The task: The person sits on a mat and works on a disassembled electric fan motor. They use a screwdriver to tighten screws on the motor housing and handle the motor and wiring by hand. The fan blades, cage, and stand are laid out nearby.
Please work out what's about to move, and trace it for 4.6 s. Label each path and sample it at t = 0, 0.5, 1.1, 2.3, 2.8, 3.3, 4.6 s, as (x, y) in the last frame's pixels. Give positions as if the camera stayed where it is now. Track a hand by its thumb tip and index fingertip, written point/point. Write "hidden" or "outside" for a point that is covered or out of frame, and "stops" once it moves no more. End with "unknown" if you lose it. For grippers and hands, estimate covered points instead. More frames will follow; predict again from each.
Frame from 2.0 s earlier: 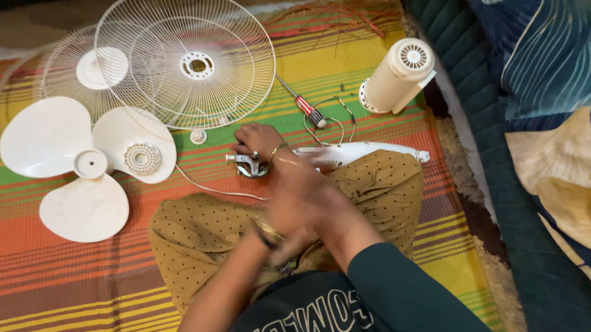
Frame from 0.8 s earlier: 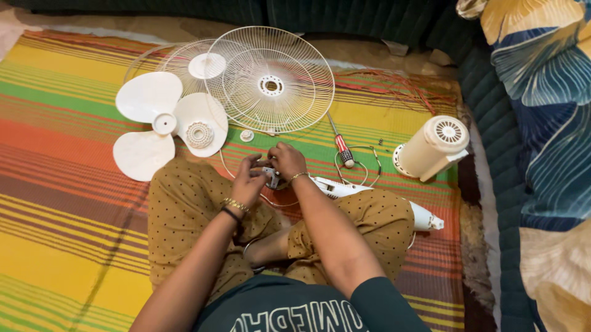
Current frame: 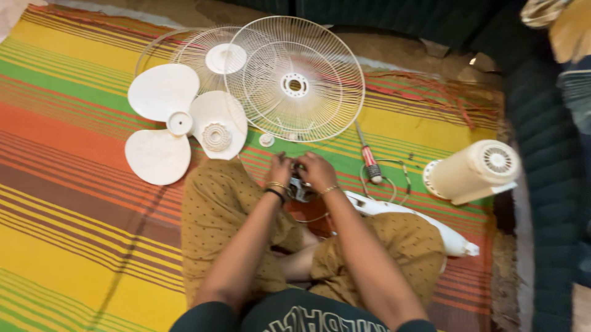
left hand: (288, 159)/(282, 153) (302, 167)/(306, 168) (299, 167)/(307, 170) (298, 170)/(301, 171) stops
right hand: (299, 169)/(297, 161) (299, 170)/(301, 162) (295, 162)/(306, 162) (294, 153)/(303, 149) (294, 156)/(304, 153) stops

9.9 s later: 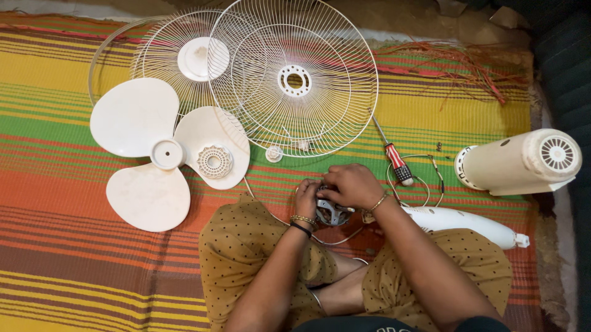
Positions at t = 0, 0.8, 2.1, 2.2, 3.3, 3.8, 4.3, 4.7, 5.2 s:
screwdriver with stars-and-stripes handle: (392, 154) (392, 154) (408, 137) (421, 129) (374, 176) (367, 181) (373, 173) (357, 181) (360, 175)
left hand: (316, 183)/(318, 186) (309, 177)/(320, 184) (325, 187)/(322, 183) (325, 186)/(321, 182) (320, 188)/(319, 185) (320, 190)/(321, 187) (322, 193)/(321, 187) (319, 190)/(322, 186) (313, 186)/(321, 183)
right hand: (324, 195)/(330, 185) (320, 187)/(330, 186) (411, 142)/(419, 139) (422, 140)/(434, 136) (384, 183)/(414, 157) (379, 191)/(405, 161) (385, 174)/(411, 151) (368, 198)/(387, 166) (355, 182)/(381, 147)

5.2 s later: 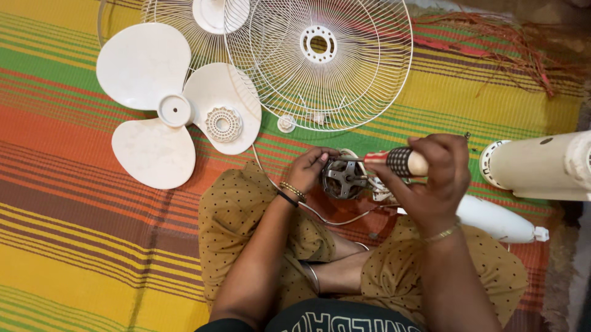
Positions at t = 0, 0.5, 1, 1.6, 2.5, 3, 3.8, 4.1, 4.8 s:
screwdriver with stars-and-stripes handle: (380, 161) (381, 152) (376, 160) (381, 157) (382, 151) (367, 165) (379, 162) (370, 166) (383, 153)
right hand: (373, 167)/(413, 134) (384, 167)/(428, 119) (384, 175)/(409, 140) (382, 172)/(424, 133) (392, 172)/(434, 129) (376, 179)/(414, 144) (390, 170)/(412, 134) (382, 185)/(403, 142) (396, 168)/(425, 129)

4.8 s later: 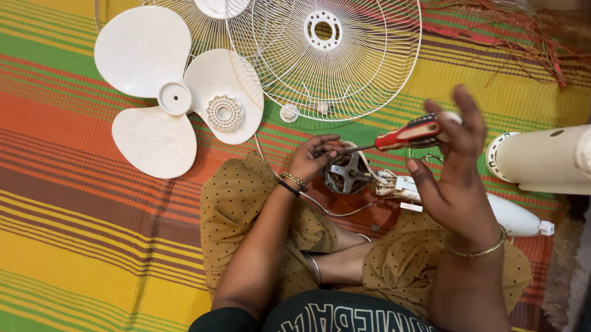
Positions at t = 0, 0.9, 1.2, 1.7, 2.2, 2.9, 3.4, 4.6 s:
screwdriver with stars-and-stripes handle: (392, 140) (391, 141) (386, 145) (388, 142) (388, 143) (387, 152) (378, 157) (366, 170)
metal fan motor: (346, 172) (347, 171) (346, 171) (347, 171) (347, 172) (348, 171) (347, 168) (356, 163)
left hand: (334, 154)/(337, 137) (330, 156)/(338, 135) (328, 157)/(333, 128) (329, 156)/(335, 131) (332, 154)/(334, 129) (329, 155)/(333, 126) (331, 151)/(336, 129) (345, 148)/(348, 128)
right hand: (404, 156)/(436, 114) (405, 156)/(446, 106) (391, 161)/(444, 109) (405, 159)/(452, 102) (396, 157)/(436, 112) (384, 157)/(430, 116) (369, 157)/(407, 135) (381, 179)/(404, 160)

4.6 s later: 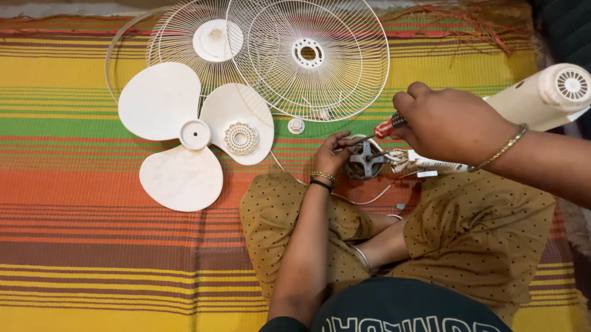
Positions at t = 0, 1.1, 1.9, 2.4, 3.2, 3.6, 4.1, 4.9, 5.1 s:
screwdriver with stars-and-stripes handle: (385, 128) (382, 122) (376, 123) (389, 130) (381, 138) (393, 131) (384, 137) (385, 143) (380, 145)
left hand: (350, 150)/(348, 133) (351, 151)/(350, 130) (344, 150)/(348, 131) (344, 150)/(347, 131) (343, 151)/(348, 130) (341, 151)/(347, 130) (343, 153)/(347, 129) (343, 153)/(336, 126) (358, 161)/(345, 136)
right hand: (400, 130)/(412, 110) (420, 115)/(390, 92) (398, 137)/(377, 106) (391, 135)/(409, 92) (392, 149)/(395, 120) (397, 140)/(422, 97) (389, 144)/(415, 114) (392, 149)/(400, 116) (399, 144)/(391, 129)

